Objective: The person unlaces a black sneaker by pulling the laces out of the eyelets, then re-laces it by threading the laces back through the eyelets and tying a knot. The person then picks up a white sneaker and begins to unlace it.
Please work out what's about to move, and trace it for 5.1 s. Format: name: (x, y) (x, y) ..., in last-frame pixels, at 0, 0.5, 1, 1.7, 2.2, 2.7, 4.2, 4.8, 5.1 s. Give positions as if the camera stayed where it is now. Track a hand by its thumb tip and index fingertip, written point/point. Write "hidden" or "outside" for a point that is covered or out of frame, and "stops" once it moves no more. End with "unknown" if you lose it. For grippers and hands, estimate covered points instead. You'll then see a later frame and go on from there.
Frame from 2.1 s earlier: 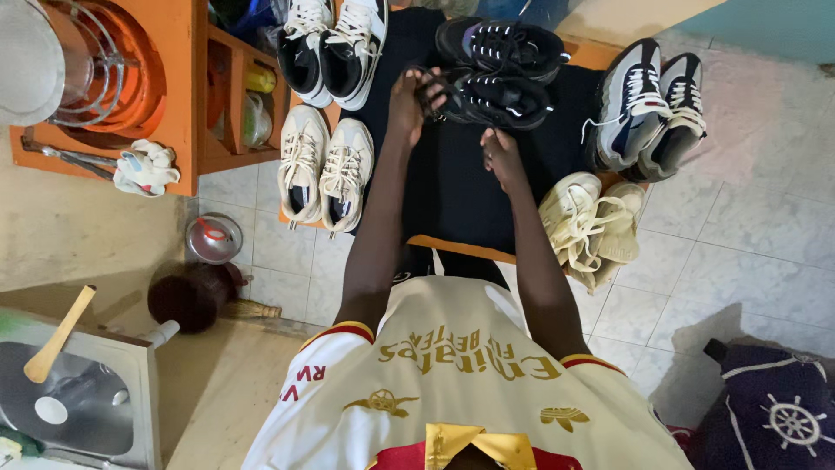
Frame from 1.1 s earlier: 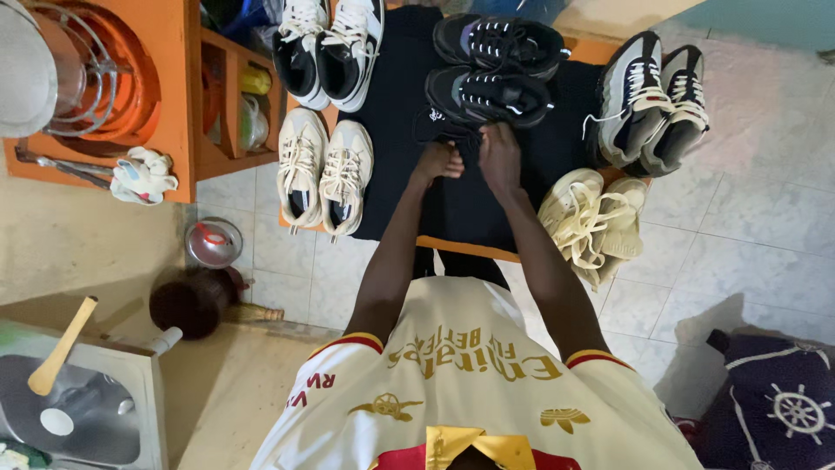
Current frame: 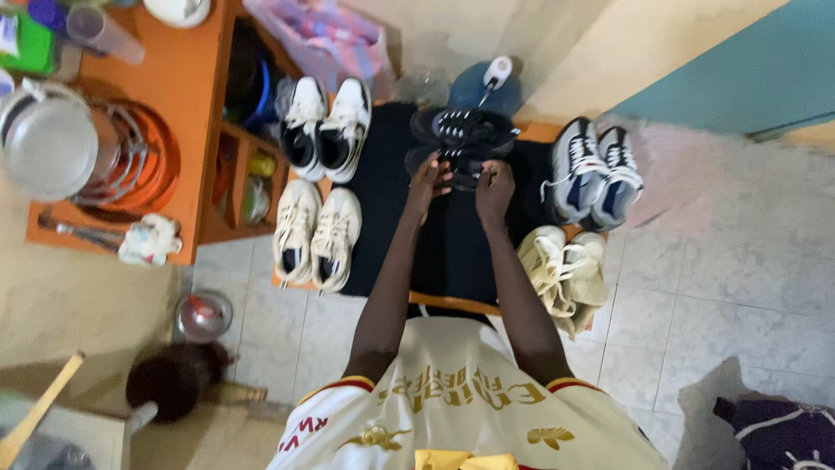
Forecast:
black sneaker with purple panels: (463, 129) (463, 129) (464, 114) (484, 99) (504, 142) (519, 173) (507, 166) (503, 171) (496, 163)
left hand: (436, 158)/(439, 151) (463, 122)/(461, 122) (465, 138)/(468, 136) (492, 159)/(465, 132) (465, 194)/(462, 172) (468, 202)/(469, 183) (451, 160)/(453, 156) (444, 164)/(449, 154) (439, 168)/(444, 149)
right hand: (487, 167)/(486, 164) (494, 103)/(518, 98) (499, 112)/(508, 115) (498, 169)/(505, 164) (488, 214)/(508, 202) (499, 211)/(511, 200) (483, 225)/(503, 209) (490, 212)/(493, 208) (570, 203)/(571, 197)

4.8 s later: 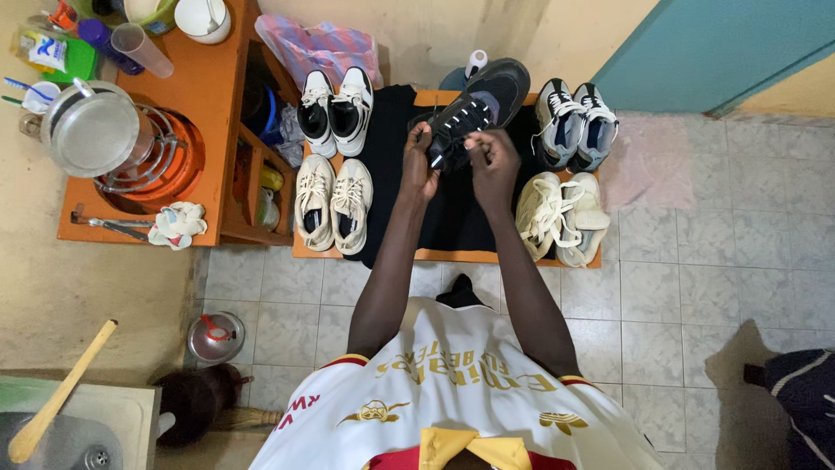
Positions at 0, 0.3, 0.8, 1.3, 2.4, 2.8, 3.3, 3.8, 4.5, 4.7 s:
black sneaker with purple panels: (472, 114) (467, 118) (470, 116) (468, 115) (476, 123) (467, 131) (470, 128) (473, 123) stops
left hand: (426, 128)/(429, 122) (422, 130)/(425, 117) (425, 130)/(428, 120) (425, 130)/(428, 119) (426, 121)/(430, 108) (437, 143)/(425, 116) (409, 125)/(425, 121) (441, 131)/(434, 112) stops
right hand: (466, 144)/(468, 141) (527, 120)/(528, 118) (456, 142)/(478, 119) (446, 151)/(456, 141) (538, 134)/(502, 106) (515, 144)/(501, 151) (465, 154)/(475, 153) (453, 150)/(462, 147) (462, 136)/(462, 132) (450, 156)/(462, 147)

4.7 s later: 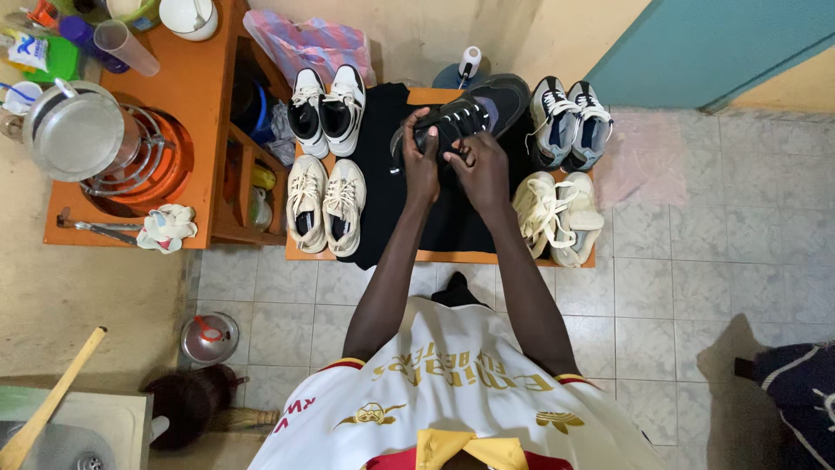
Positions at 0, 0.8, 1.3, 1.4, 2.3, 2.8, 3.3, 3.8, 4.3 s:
black sneaker with purple panels: (471, 116) (474, 108) (467, 114) (465, 115) (458, 107) (458, 101) (483, 124) (499, 111) (498, 114)
left hand: (434, 128)/(430, 112) (440, 123)/(431, 106) (434, 128)/(426, 113) (435, 130)/(425, 113) (426, 124)/(406, 106) (438, 138)/(396, 91) (437, 131)/(424, 92) (456, 133)/(440, 113) (455, 134)/(448, 115)
right hand: (447, 156)/(459, 147) (461, 125)/(474, 137) (449, 138)/(464, 139) (447, 136)/(461, 143) (455, 153)/(460, 148) (457, 144)/(463, 139) (489, 154)/(480, 127) (498, 146)/(495, 117) (522, 141)/(508, 118)

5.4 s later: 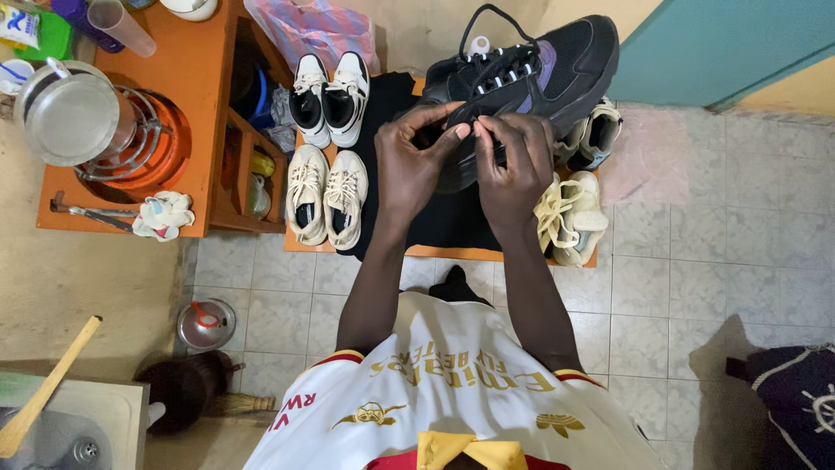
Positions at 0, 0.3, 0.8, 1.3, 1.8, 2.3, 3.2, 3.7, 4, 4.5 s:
black sneaker with purple panels: (519, 94) (514, 92) (515, 86) (510, 89) (502, 85) (498, 87) (499, 100) (508, 100) (512, 99) (494, 93)
left hand: (470, 128)/(460, 104) (469, 130)/(463, 105) (468, 125)/(458, 99) (471, 125)/(463, 101) (463, 120)/(452, 99) (457, 124)/(452, 104) (461, 125)/(460, 108) (473, 138)/(478, 125) (435, 107)/(431, 107) (448, 103)/(435, 77)
right hand: (479, 126)/(486, 117) (479, 127)/(484, 116) (479, 129)/(487, 110) (483, 120)/(485, 113) (476, 122)/(479, 112) (483, 112)/(490, 91) (530, 59)/(563, 36) (573, 73)/(586, 75) (570, 69)/(599, 70) (550, 86)/(577, 74)

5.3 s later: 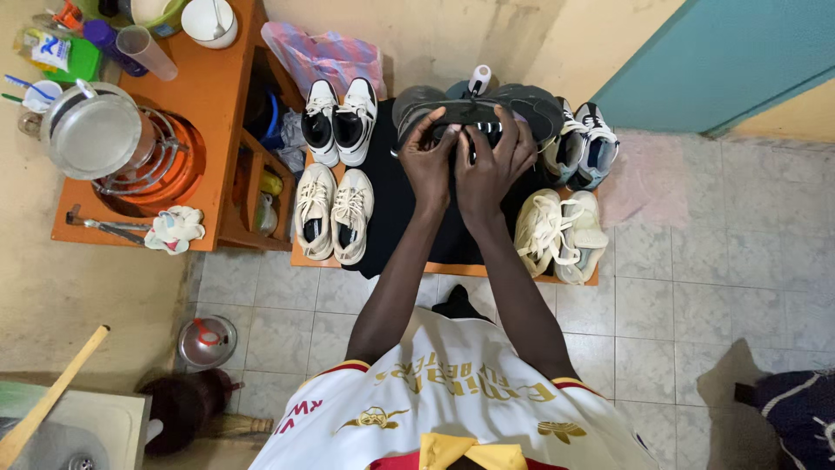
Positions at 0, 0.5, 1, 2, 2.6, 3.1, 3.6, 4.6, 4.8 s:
black sneaker with purple panels: (479, 120) (464, 119) (471, 114) (478, 107) (469, 118) (464, 126) (470, 157) (461, 184) (456, 188)
left hand: (454, 127)/(444, 110) (440, 123)/(425, 103) (448, 123)/(434, 103) (444, 117)/(429, 95) (437, 113)/(423, 93) (463, 117)/(454, 93) (466, 145)/(469, 100) (478, 128)/(471, 137) (481, 126)/(474, 134)
right hand: (461, 138)/(469, 130) (460, 185)/(468, 173) (449, 142)/(456, 143) (443, 163)/(444, 158) (474, 141)/(488, 100) (473, 144)/(486, 109) (488, 131)/(494, 132) (488, 157)/(489, 140) (482, 164)/(483, 144)

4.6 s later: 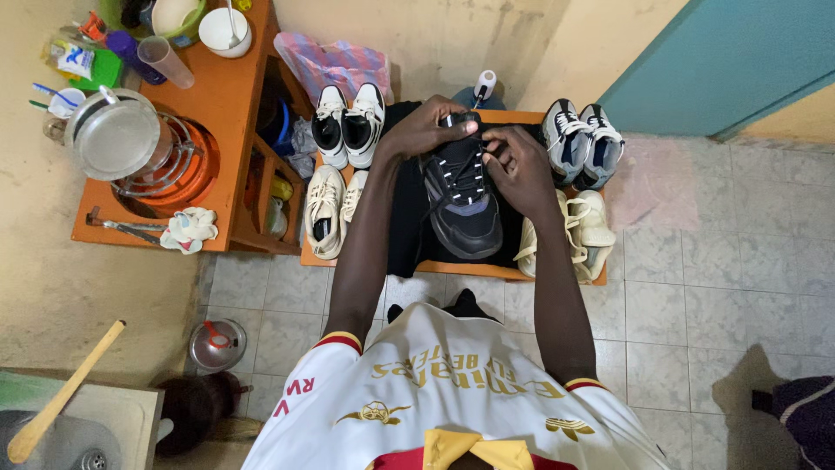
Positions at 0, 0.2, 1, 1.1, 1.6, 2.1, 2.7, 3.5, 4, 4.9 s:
left hand: (475, 129)/(468, 140) (478, 128)/(471, 136) (471, 132)/(458, 144) (472, 132)/(459, 143) (469, 126)/(460, 141) (471, 123)/(470, 136) (470, 120)/(470, 133) (468, 120)/(455, 142) (461, 110)/(451, 134) (472, 122)/(465, 125)
right hand: (485, 157)/(486, 141) (478, 164)/(479, 144) (521, 123)/(519, 132) (506, 130)/(513, 136) (466, 159)/(476, 154) (457, 165)/(469, 154) (454, 168)/(468, 157) (491, 134)/(497, 133) (536, 128)/(551, 124) (470, 203)/(490, 190)

